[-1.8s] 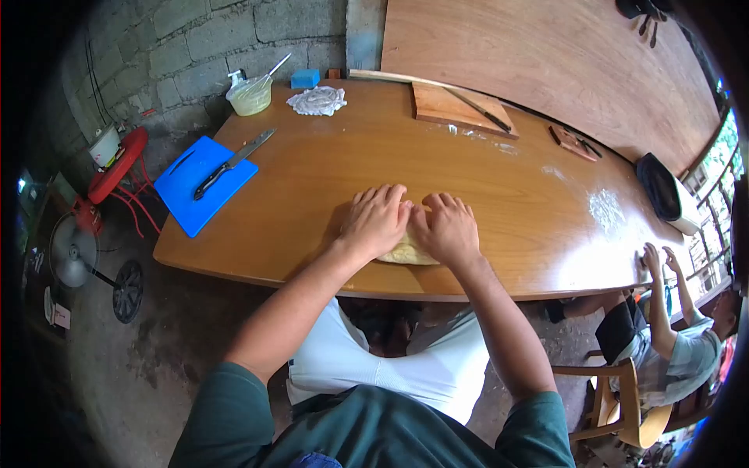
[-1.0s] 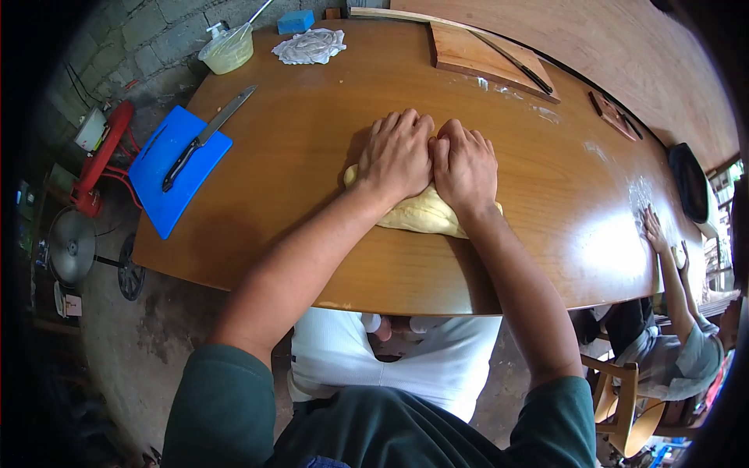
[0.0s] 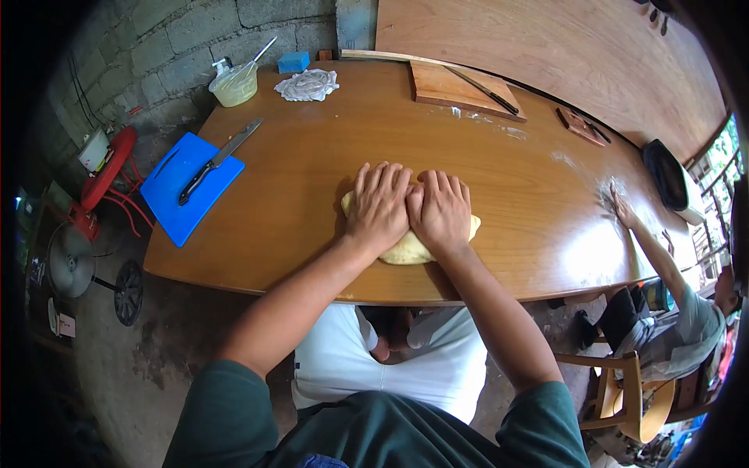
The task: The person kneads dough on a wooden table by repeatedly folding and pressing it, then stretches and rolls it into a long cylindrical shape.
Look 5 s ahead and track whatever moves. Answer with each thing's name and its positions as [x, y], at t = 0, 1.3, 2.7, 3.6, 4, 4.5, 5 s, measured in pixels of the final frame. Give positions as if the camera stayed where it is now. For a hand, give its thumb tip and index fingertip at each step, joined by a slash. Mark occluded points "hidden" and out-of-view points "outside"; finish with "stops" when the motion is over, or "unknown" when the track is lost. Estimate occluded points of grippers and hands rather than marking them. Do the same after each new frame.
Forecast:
yellow dough: [410, 232] [413, 183] [414, 209] [412, 146] [411, 164] [408, 194] [413, 206]
left hand: [415, 189]/[409, 173] [411, 139]/[405, 132] [406, 236]/[411, 191] [419, 94]/[406, 82] [413, 122]/[389, 115] [396, 220]/[386, 185] [409, 175]/[399, 157]
right hand: [418, 189]/[423, 181] [414, 139]/[423, 135] [421, 239]/[431, 198] [417, 103]/[428, 104] [418, 128]/[435, 132] [419, 206]/[436, 188] [420, 173]/[428, 179]

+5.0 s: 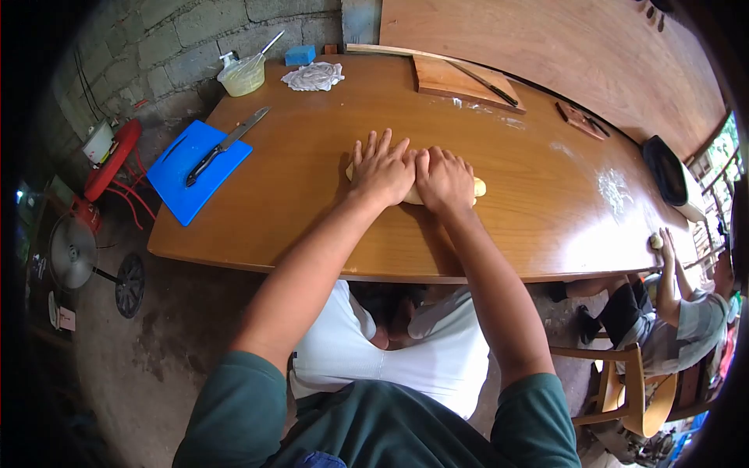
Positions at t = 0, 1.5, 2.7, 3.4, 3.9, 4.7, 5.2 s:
yellow dough: [415, 186] [417, 204] [415, 168] [418, 198] [415, 175] [416, 155] [421, 200]
left hand: [411, 155]/[402, 140] [403, 193]/[396, 179] [415, 116]/[413, 113] [427, 174]/[426, 159] [421, 130]/[418, 121] [421, 111]/[416, 106] [407, 186]/[400, 178]
right hand: [422, 152]/[430, 161] [437, 205]/[448, 189] [421, 106]/[427, 111] [425, 167]/[427, 160] [418, 128]/[421, 125] [418, 110]/[422, 109] [441, 192]/[444, 183]

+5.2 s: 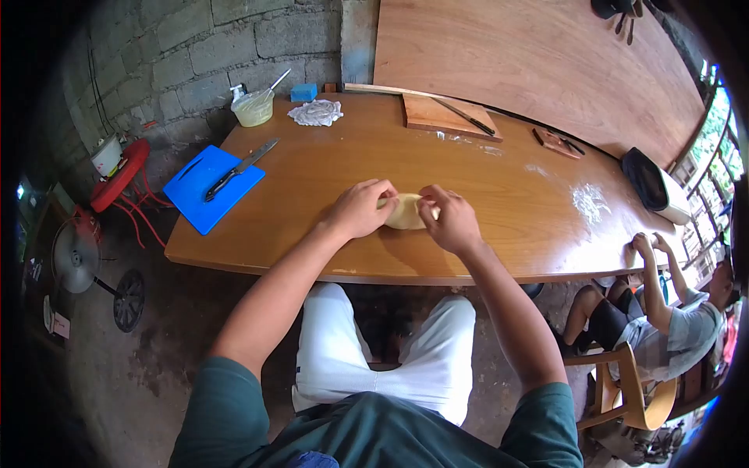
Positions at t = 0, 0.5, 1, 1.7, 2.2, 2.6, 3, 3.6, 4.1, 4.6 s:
yellow dough: [407, 212] [407, 217] [406, 192] [406, 220] [401, 218] [401, 201] [402, 184] [399, 186] [399, 209] [404, 216]
left hand: [396, 201]/[391, 195] [404, 176]/[405, 173] [402, 147]/[399, 145] [408, 185]/[407, 179] [402, 199]/[401, 186] [397, 169]/[400, 152] [396, 148]/[398, 127] [393, 145]/[394, 139] [395, 185]/[389, 169] [380, 229]/[374, 198]
right hand: [422, 205]/[425, 198] [416, 178]/[419, 183] [408, 144]/[415, 148] [413, 185]/[418, 181] [400, 196]/[403, 189] [400, 164]/[402, 158] [402, 139]/[404, 134] [400, 141]/[401, 138] [401, 177]/[413, 167] [439, 230]/[451, 196]

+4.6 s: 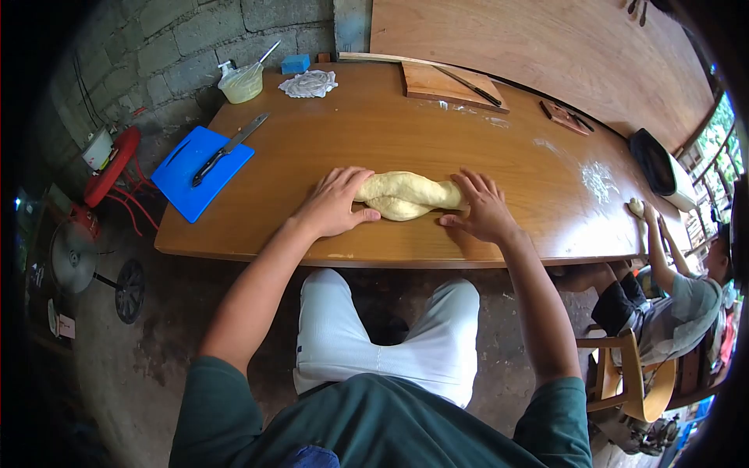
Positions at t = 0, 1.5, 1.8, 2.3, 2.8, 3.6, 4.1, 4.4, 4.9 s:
yellow dough: [405, 194] [399, 171] [398, 155] [397, 159] [399, 189] [393, 164] [393, 149] [397, 161] [404, 179]
left hand: [379, 209]/[371, 174] [398, 119]/[396, 122] [397, 106]/[394, 104] [399, 104]/[395, 103] [401, 157]/[394, 145] [392, 102]/[391, 104] [389, 84]/[387, 91] [398, 107]/[397, 105] [391, 165]/[386, 146]
right hand: [444, 209]/[458, 172] [406, 129]/[410, 131] [405, 108]/[409, 108] [402, 111]/[407, 114] [408, 167]/[413, 166] [382, 131]/[386, 116] [385, 107]/[388, 100] [387, 121]/[391, 115] [408, 164]/[415, 152]

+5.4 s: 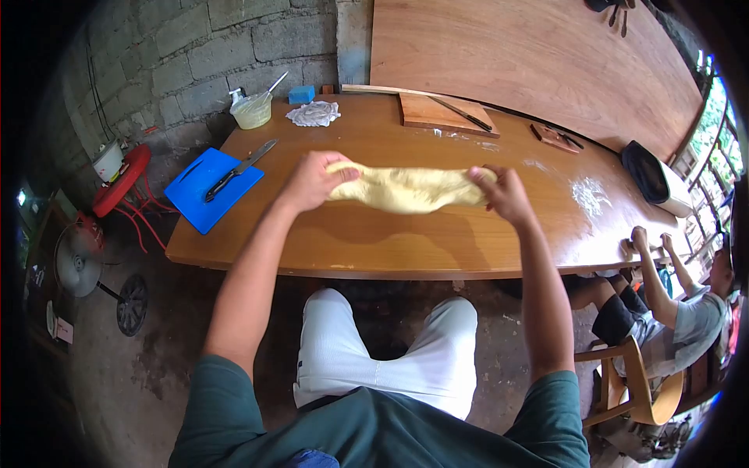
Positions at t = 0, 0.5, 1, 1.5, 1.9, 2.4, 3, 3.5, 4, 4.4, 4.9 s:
yellow dough: [407, 188] [401, 224] [400, 209] [400, 192] [399, 212] [397, 206] [398, 183] [399, 161] [400, 176] [400, 179] [397, 219]
left hand: [359, 173]/[354, 172] [401, 192]/[405, 186] [408, 164]/[400, 160] [403, 138]/[398, 146] [408, 176]/[405, 162] [408, 204]/[396, 180] [405, 150]/[398, 135] [401, 116]/[392, 107] [403, 140]/[390, 125] [400, 178]/[386, 162] [385, 193]/[382, 187]
right hand: [468, 171]/[469, 180] [416, 205]/[418, 205] [406, 167]/[410, 180] [408, 145]/[414, 153] [401, 183]/[406, 172] [400, 211]/[401, 185] [399, 158]/[409, 145] [400, 127]/[406, 122] [403, 144]/[411, 141] [400, 174]/[417, 180] [414, 192]/[424, 195]

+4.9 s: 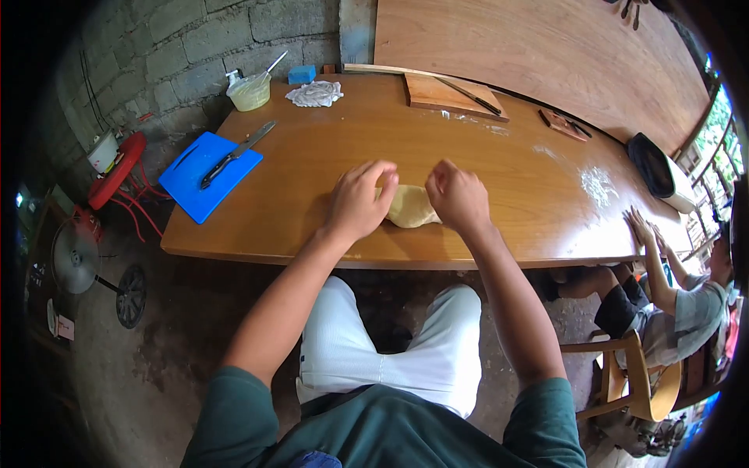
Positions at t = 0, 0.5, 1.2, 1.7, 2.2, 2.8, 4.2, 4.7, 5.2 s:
yellow dough: [410, 206] [409, 198] [412, 165] [411, 190] [412, 212] [421, 152] [410, 169] [410, 188] [416, 212]
left hand: [398, 179]/[393, 171] [407, 159]/[407, 149] [408, 123]/[406, 121] [404, 153]/[397, 139] [383, 222]/[378, 196] [342, 160]/[357, 130] [404, 119]/[404, 115] [403, 154]/[397, 142] [390, 225]/[378, 198]
right hand: [428, 177]/[438, 181] [414, 163]/[422, 167] [415, 126]/[421, 128] [417, 157]/[430, 152] [448, 229]/[460, 207] [494, 170]/[489, 146] [415, 122]/[419, 125] [415, 156]/[426, 159] [444, 222]/[452, 190]

